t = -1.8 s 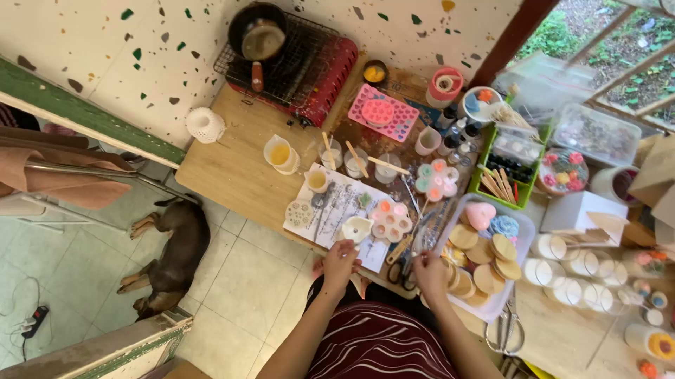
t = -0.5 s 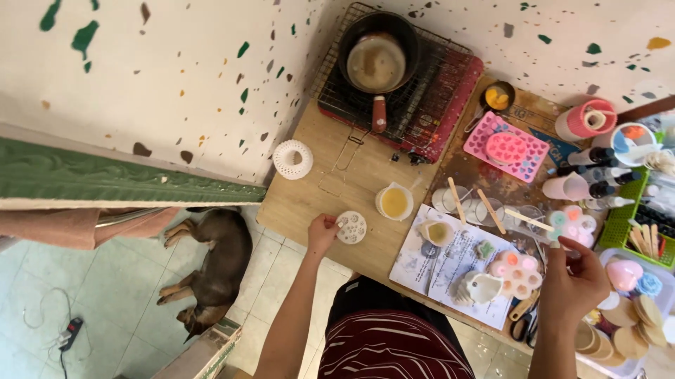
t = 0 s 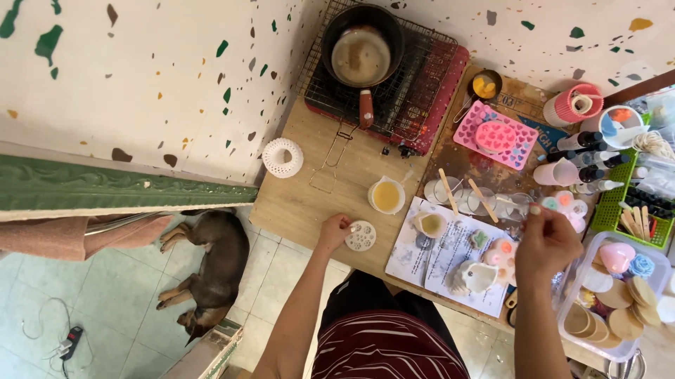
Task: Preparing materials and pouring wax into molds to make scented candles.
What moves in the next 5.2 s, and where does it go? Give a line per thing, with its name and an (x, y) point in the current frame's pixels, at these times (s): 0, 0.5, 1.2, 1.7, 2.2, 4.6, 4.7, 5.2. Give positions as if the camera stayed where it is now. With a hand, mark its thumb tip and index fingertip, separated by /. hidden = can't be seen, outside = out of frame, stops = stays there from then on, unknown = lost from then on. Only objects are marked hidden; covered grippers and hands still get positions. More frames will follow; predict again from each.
round white paw-print mold: (361, 236) (371, 225) stops
clear plastic pipette: (517, 208) (438, 85) (440, 185) (403, 212) (404, 210) (397, 207) (390, 211) (394, 213)
left hand: (355, 228)/(351, 224) (356, 238)/(358, 225) (327, 215)/(330, 212) (325, 215)/(329, 213) (316, 220)/(320, 218) unknown
right hand: (539, 208)/(534, 210) (461, 70)/(457, 77) (437, 153)/(435, 164) (410, 197)/(412, 196) (408, 198)/(412, 197) (400, 230)/(402, 224) (388, 229)/(392, 221) (391, 227)/(397, 216)

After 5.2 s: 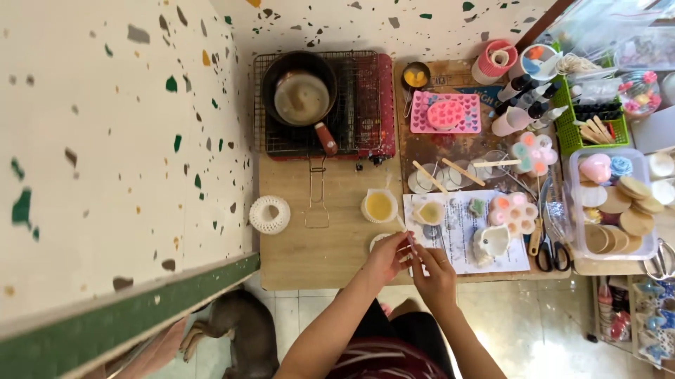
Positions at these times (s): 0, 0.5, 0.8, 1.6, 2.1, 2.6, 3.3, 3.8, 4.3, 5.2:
clear plastic pipette: (404, 230) (406, 238) (405, 240) (401, 236) (405, 226) (464, 253) stops
pink silicone pouring cup: (510, 121) (510, 121) (510, 121) (510, 121) (510, 121) (510, 121) (510, 121) (510, 121) (547, 151) outside
left hand: (401, 231)/(408, 234) (402, 225)/(404, 227) (398, 222)/(400, 224) (394, 215)/(394, 216) (384, 209)/(399, 216) (377, 235)/(379, 239) (380, 243)/(381, 240) (342, 285)/(356, 297) (332, 318)/(339, 318) outside
right hand: (415, 254)/(415, 242) (415, 244)/(413, 233) (416, 243)/(411, 233) (415, 247)/(410, 238) (419, 238)/(420, 227) (479, 247)/(487, 241) (494, 267)/(499, 260) (544, 149)/(546, 138) (570, 174)/(578, 165) outside

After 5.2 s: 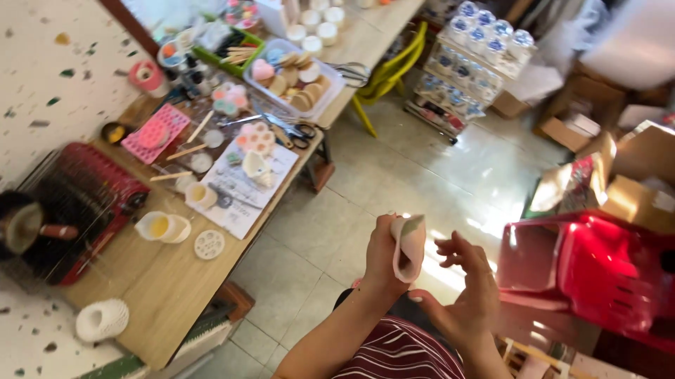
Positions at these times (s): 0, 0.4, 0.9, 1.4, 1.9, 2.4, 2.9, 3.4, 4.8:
pink silicone pouring cup: (408, 248) (515, 278) (558, 300) (612, 317) (591, 299) (626, 281) (655, 321) (638, 321) (634, 315)
left hand: (393, 218)/(397, 233) (502, 237)/(520, 252) (556, 254)/(572, 295) (618, 282)/(627, 313) (630, 285)/(621, 318) (651, 260)/(662, 289) outside (659, 293)/(664, 323) (665, 293)/(672, 326)
right hand: (408, 286)/(456, 233) (476, 280)/(564, 245) (533, 286)/(566, 285) (570, 306)/(668, 301) (594, 320)/outside outside outside outside outside

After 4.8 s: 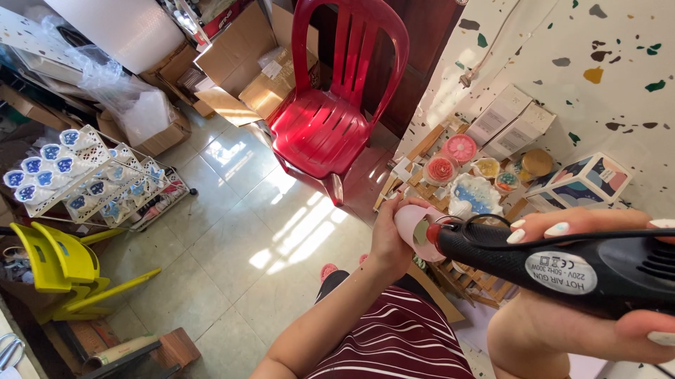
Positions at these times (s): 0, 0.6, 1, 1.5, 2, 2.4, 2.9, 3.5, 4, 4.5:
black hot air gun: (559, 263) (552, 262) (547, 258) (544, 255) (544, 254) (542, 254) (543, 260) (546, 268) stops
left hand: (395, 197)/(424, 205) (394, 195)/(423, 205) (393, 194)/(423, 204) (391, 193)/(420, 201) (390, 194)/(420, 202) (391, 193)/(419, 203) (392, 195)/(419, 202) (393, 196)/(420, 203) (402, 200)/(438, 210) (403, 190)/(443, 208)
right hand: (661, 338)/(614, 221) (646, 324)/(598, 219) (636, 316)/(597, 209) (631, 309)/(596, 201) (631, 309)/(599, 200) (624, 305)/(597, 216) (621, 321)/(613, 217) (644, 341)/(607, 228) (653, 359)/(626, 239) (647, 361)/(622, 241)

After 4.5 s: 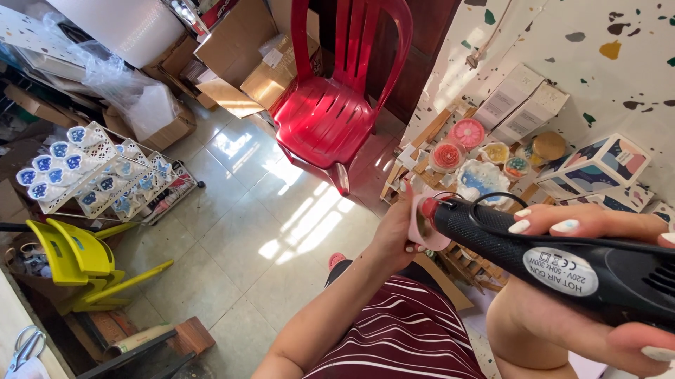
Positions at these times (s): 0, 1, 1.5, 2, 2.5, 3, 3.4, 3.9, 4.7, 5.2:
pink silicone pouring cup: (424, 216) (422, 216) (421, 216) (418, 217) (416, 217) (411, 232) (413, 234) (411, 231) (417, 220) (417, 219)
black hot air gun: (557, 264) (553, 262) (550, 260) (547, 259) (547, 259) (547, 289) (549, 292) (544, 289) (568, 278) (557, 272)
left hand: (405, 182)/(448, 199) (402, 182)/(446, 201) (401, 183)/(445, 201) (399, 185)/(442, 201) (400, 185)/(442, 200) (397, 182)/(432, 207) (396, 181)/(435, 211) (389, 181)/(432, 209) (377, 179)/(417, 200) (376, 180)/(414, 198)
right hand: (665, 360)/(637, 229) outside/(610, 244) outside/(600, 269) (645, 353)/(608, 223) (650, 348)/(615, 222) (580, 275)/(609, 259) (581, 253)/(581, 268) (625, 330)/(604, 260) (669, 360)/(633, 243) (663, 353)/(628, 246)

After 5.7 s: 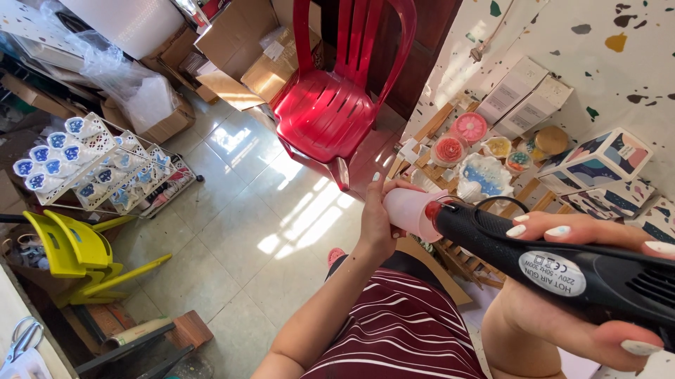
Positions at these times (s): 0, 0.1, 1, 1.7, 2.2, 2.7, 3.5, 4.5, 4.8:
pink silicone pouring cup: (415, 213) (414, 212) (408, 216) (398, 218) stops
black hot air gun: (555, 266) (555, 266) (550, 267) (539, 271) (534, 276) (538, 274) (540, 275) (536, 268) (536, 269)
right hand: (653, 349)/(634, 239) (651, 351)/(635, 238) (636, 330)/(620, 233) (628, 336)/(592, 237) (620, 344)/(578, 246) (626, 346)/(596, 244) (621, 351)/(596, 243) (621, 345)/(603, 240) (615, 347)/(608, 246)

